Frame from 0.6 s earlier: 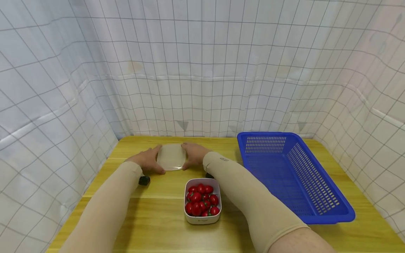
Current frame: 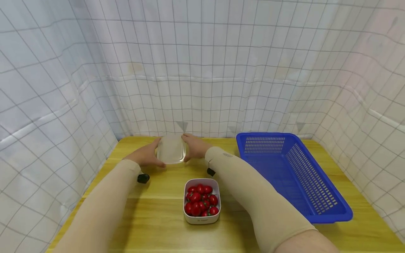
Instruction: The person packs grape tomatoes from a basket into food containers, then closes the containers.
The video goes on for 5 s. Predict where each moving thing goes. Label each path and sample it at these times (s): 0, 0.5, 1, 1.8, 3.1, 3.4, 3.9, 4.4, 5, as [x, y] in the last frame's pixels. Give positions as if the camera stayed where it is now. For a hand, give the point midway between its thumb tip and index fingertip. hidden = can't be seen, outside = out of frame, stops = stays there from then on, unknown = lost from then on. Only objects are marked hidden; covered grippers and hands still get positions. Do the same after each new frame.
translucent square plastic lid: [171, 150] [178, 138] [190, 136] [200, 150] [201, 166] [201, 164] stops
left hand: [158, 150] [164, 140] [174, 138] [183, 150] [184, 160] [183, 157] [182, 154] [182, 150] [182, 154]
right hand: [176, 148] [183, 138] [196, 136] [207, 147] [204, 154] [204, 151] [204, 151] [205, 148] [205, 151]

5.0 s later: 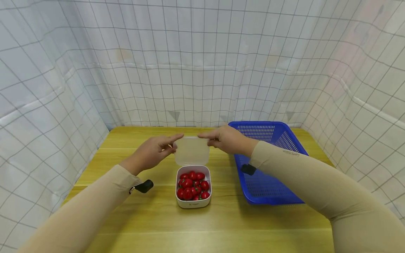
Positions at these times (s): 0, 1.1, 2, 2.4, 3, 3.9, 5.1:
translucent square plastic lid: [192, 151] [192, 163] [193, 173] [193, 176] [194, 179] stops
left hand: [173, 143] [172, 165] [172, 179] [173, 188] [173, 193] [181, 177] [181, 182]
right hand: [196, 141] [198, 162] [199, 174] [199, 174] [199, 173] [197, 179] [197, 181]

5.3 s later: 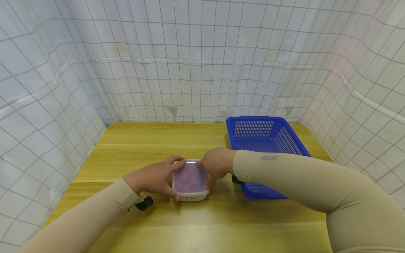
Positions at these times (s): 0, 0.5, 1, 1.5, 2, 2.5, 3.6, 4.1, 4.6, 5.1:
left hand: [178, 178] [178, 177] [178, 177] [177, 177] [178, 177] [176, 177] [171, 181] stops
right hand: [194, 177] [194, 177] [196, 180] [195, 179] [195, 179] [200, 181] [203, 183] stops

